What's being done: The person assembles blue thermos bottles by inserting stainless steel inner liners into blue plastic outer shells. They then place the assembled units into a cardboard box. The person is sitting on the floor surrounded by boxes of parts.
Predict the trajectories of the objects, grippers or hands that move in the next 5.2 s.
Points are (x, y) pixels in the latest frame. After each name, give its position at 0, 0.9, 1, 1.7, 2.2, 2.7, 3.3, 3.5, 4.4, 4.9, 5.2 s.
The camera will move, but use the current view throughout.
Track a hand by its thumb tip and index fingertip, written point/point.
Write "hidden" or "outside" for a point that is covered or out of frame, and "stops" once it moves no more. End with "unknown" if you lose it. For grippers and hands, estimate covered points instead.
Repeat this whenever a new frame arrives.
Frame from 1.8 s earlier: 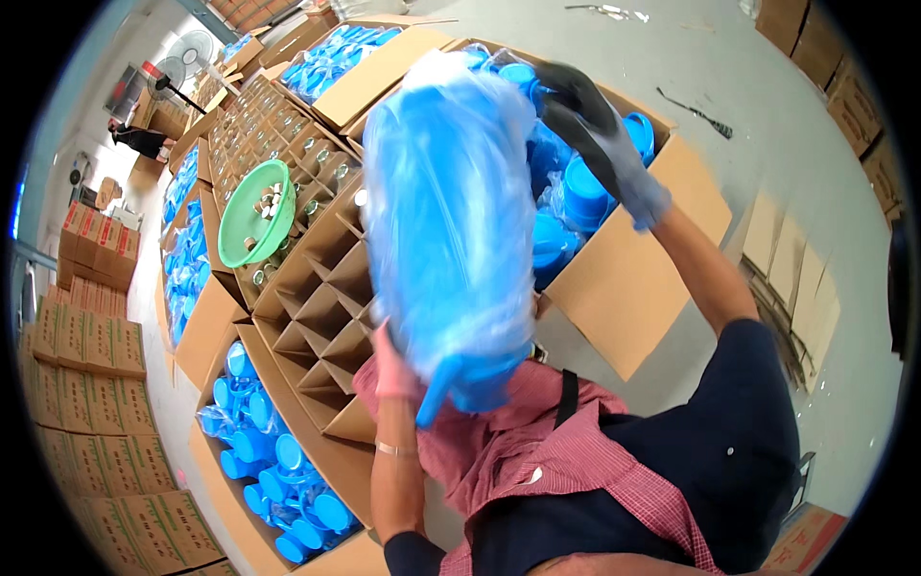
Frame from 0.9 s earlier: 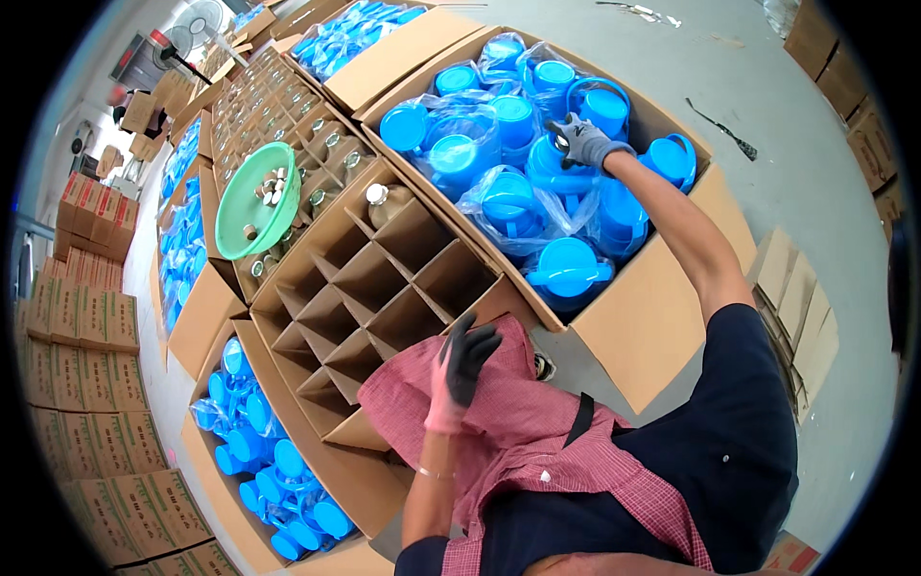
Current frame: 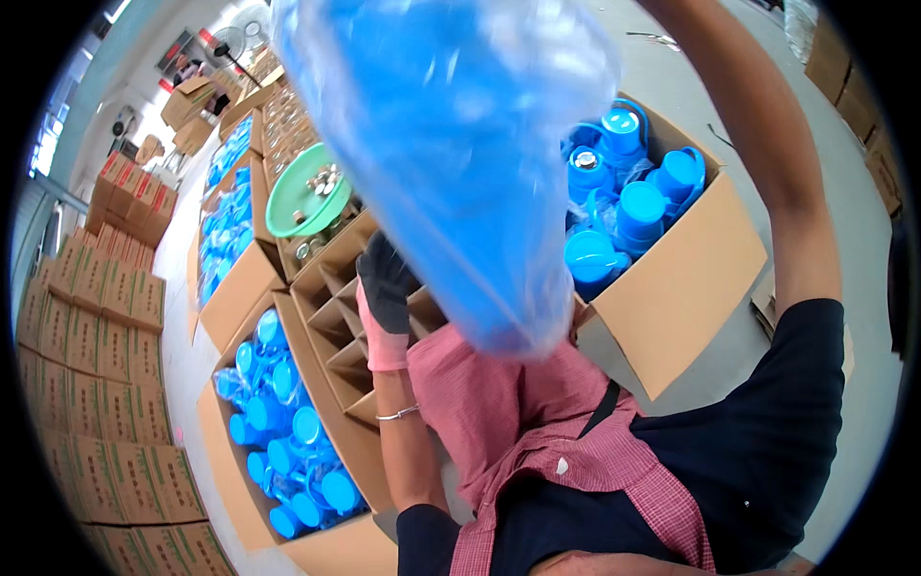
blue thermos shell in plastic bag: (453, 166) (473, 394) (483, 377) (483, 379) (489, 380) (476, 384) stops
blue thermos cup lid: hidden (388, 291) (411, 271) (431, 224) (601, 157) (591, 162) stops
blue thermos shoulder piece with spout: hidden (425, 327) (441, 311) (441, 304) (441, 302) (434, 311) (423, 307) (430, 306) (389, 287) (401, 307) (382, 302)
shiny silver thermos liner: (427, 200) (427, 200) (427, 200) (427, 200) (427, 200) (427, 200) (427, 200) (427, 200) (427, 208) (422, 206) (399, 155)
left hand: (388, 274)/(387, 248) (359, 326)/(374, 312) (399, 290)/(399, 270) (409, 296)/(378, 272) (405, 295)/(395, 273) (355, 308)/(374, 298) (356, 314)/(366, 299) (343, 322)/(357, 306) (397, 300)/(377, 292) (411, 316)/(388, 307) (386, 310)/(367, 310)
right hand: outside (396, 306)/(381, 258) (416, 281)/(409, 244) (464, 199)/(455, 183) (602, 165)/(597, 150) (438, 262)/(421, 252) (411, 279)/(406, 254) (421, 265)/(421, 248) (412, 206)/(410, 184) (416, 200)/(409, 171) (397, 122)/(391, 82)

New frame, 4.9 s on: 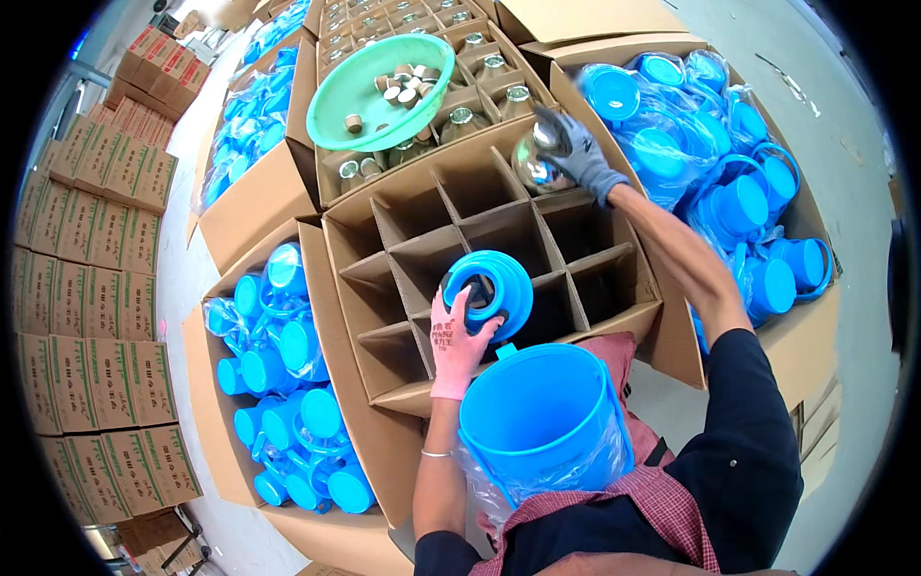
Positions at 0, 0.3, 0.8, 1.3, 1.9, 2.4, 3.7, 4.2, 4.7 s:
blue thermos shoulder piece with spout: (486, 294) (471, 290) (441, 264) (602, 176) (591, 213) (588, 193) (584, 228) (366, 1) (505, 257)
shiny silver thermos liner: (543, 160) (611, 110) (633, 234) (610, 276) (583, 186) (567, 158) (575, 205) (557, 317) (555, 396)
left hand: (503, 318)/(474, 294) (479, 309)/(450, 299) (399, 299)/(379, 275) (616, 215)/(512, 74) (611, 273)/(518, 109) (598, 240)/(510, 89) (598, 290)/(542, 147) (169, 5)/outside (416, 235)/(460, 200)
right hand: (544, 153)/(548, 112) (654, 68)/(671, 4) (618, 198)/(630, 97) (722, 139)/(671, 98) (691, 152)/(631, 127) (631, 194)/(616, 167) (614, 182)/(601, 147) (672, 21)/(524, 26) (616, 253)/(581, 278)

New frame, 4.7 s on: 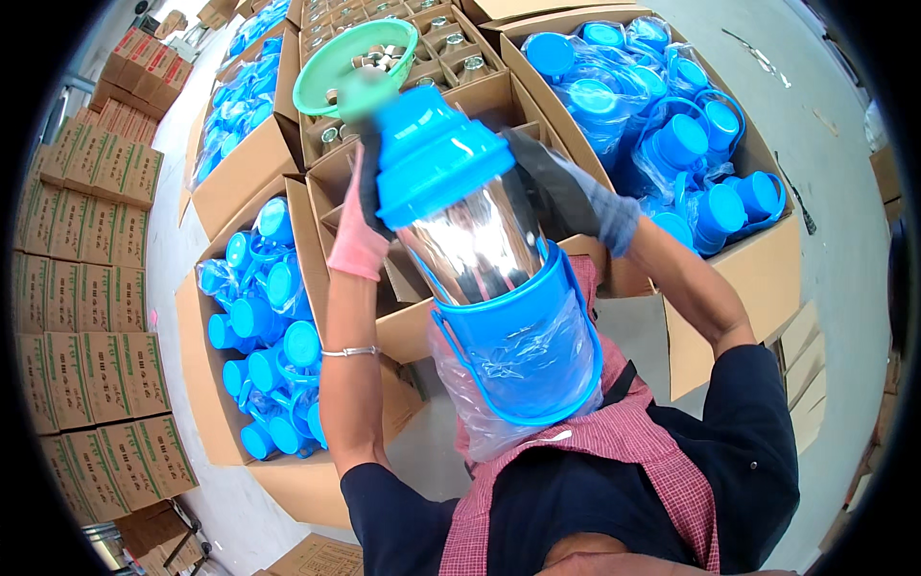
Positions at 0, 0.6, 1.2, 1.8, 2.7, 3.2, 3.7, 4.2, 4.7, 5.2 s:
blue thermos shell in plastic bag: (521, 348) (520, 345) (538, 370) (556, 371) (573, 347) (562, 361) (543, 380) (553, 363) (536, 378) (505, 353)
blue thermos shoulder piece with spout: (432, 156) (490, 235) (521, 283) (588, 292) (605, 287) (585, 310) (566, 366) (552, 300) (510, 351) (348, 349)
shiny silver thermos liner: (472, 242) (470, 186) (512, 210) hidden hidden hidden hidden hidden hidden hidden
left hand: (363, 128)/(399, 122) (448, 235)/(462, 212) (452, 273)/(468, 260) (545, 438)/(540, 387) (544, 395)/(550, 372) (511, 401)/(525, 366) (453, 387)/(498, 376) (546, 462)/(519, 385) (591, 440)/(601, 424) (466, 368)/(459, 341)
right hand: (511, 138)/(490, 163) (509, 189)/(494, 176) (527, 283)/(492, 204) (577, 268)/(551, 197) (578, 280)/(551, 239) (569, 290)/(540, 230) (552, 340)/(514, 291) (517, 283)/(503, 240) (503, 351)/(460, 305) (597, 257)/(573, 197)

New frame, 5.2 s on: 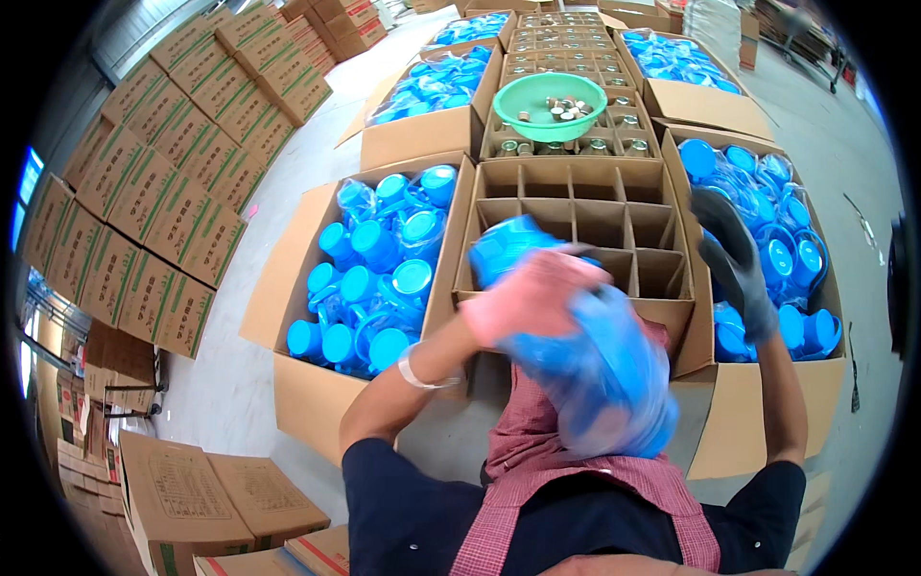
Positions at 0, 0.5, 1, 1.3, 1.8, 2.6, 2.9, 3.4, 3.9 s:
blue thermos shell in plastic bag: (590, 353) (592, 341) (580, 376) (589, 361) (692, 241) (780, 255) (774, 250) (753, 253) (728, 275)
blue thermos shoulder piece with spout: (511, 252) hidden hidden hidden (687, 361) (797, 219) (785, 227) (764, 226) (742, 253)
left hand: (583, 312)/(591, 286) (534, 314)/(543, 302) (525, 326)/(534, 318) (522, 328)/(529, 322) (597, 288)/(606, 283) (746, 254)/(770, 274) (770, 259)/(783, 264) (723, 295)/(737, 298) (616, 316)/(621, 316)
right hand: (700, 259)/(696, 219) (673, 353)/(640, 353) (640, 390)/(610, 375) (640, 374)/(626, 348) (696, 345)/(726, 288) (783, 225)/(777, 182) (776, 247)/(756, 205) (756, 248)/(735, 208) (740, 282)/(730, 262)

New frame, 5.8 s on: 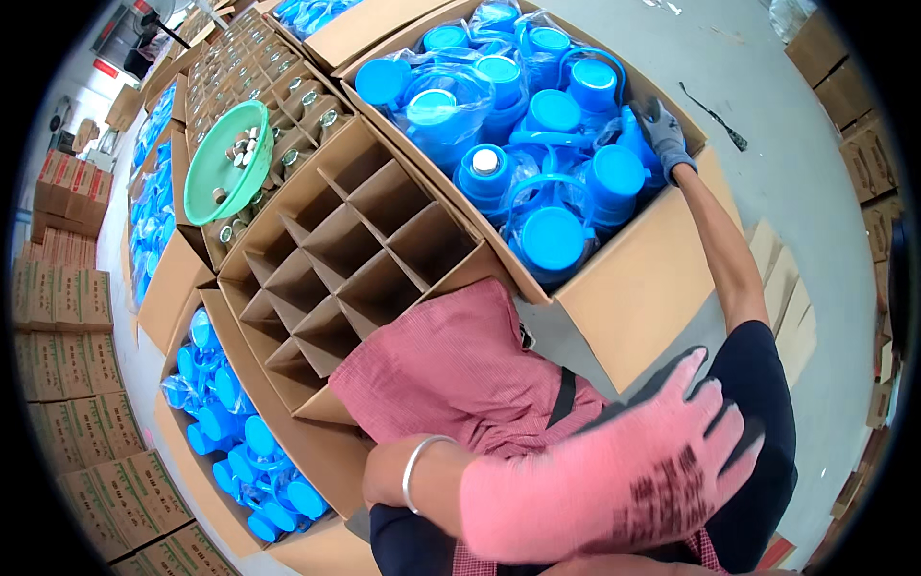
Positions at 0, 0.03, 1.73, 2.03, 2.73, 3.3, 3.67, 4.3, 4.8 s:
cardboard divider grid: (343, 266) (343, 266) (343, 266) (343, 266) (343, 266) (343, 266) (323, 288) (333, 276) (322, 284)
left hand: (682, 482)/(730, 431) (686, 466)/(730, 408) (326, 455)/(292, 458) (345, 464)/(322, 463) (336, 458)/(319, 459) (341, 462)/(322, 464) (333, 470)/(305, 472) (330, 400)/(304, 396) (307, 343)/(309, 353)
right hand: (633, 101)/(655, 99) (618, 96)/(638, 91) (352, 234)/(339, 221) (361, 288)/(365, 292) (358, 285)/(365, 280) (364, 292)/(369, 288) (345, 317)/(351, 301) (376, 248)/(378, 227) (381, 226)/(391, 216)

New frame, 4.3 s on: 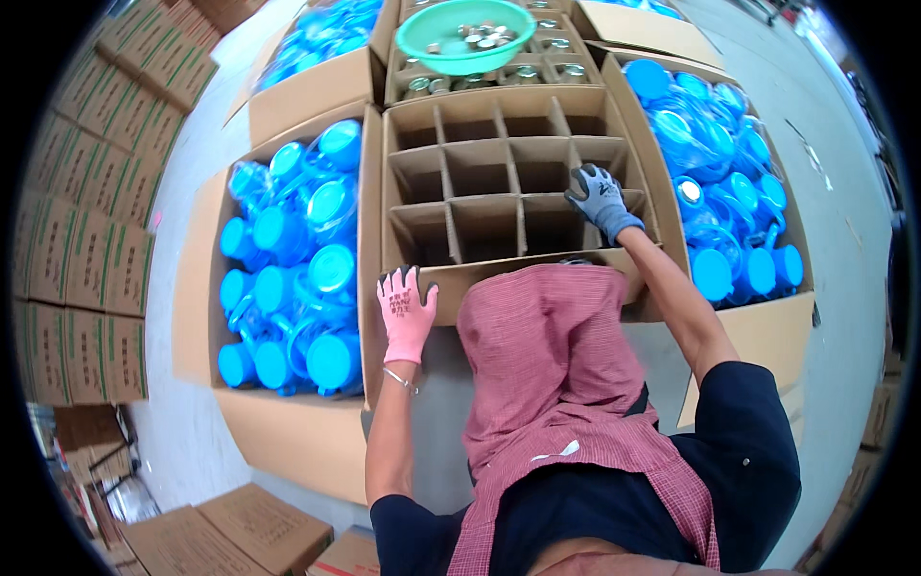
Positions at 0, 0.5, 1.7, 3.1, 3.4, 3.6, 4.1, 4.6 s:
open cardboard liner box: (511, 206) (511, 206) (529, 199) hidden hidden (890, 309) (845, 362) hidden
left hand: (434, 284)/(410, 263) (456, 218)/(443, 230) (459, 272)/(443, 240) (670, 87)/outside (733, 482)/(783, 424) outside/(724, 452) (365, 262)/(331, 217) (386, 323)/(350, 304)
right hand: (570, 190)/(580, 175) (588, 176)/(595, 176) unknown

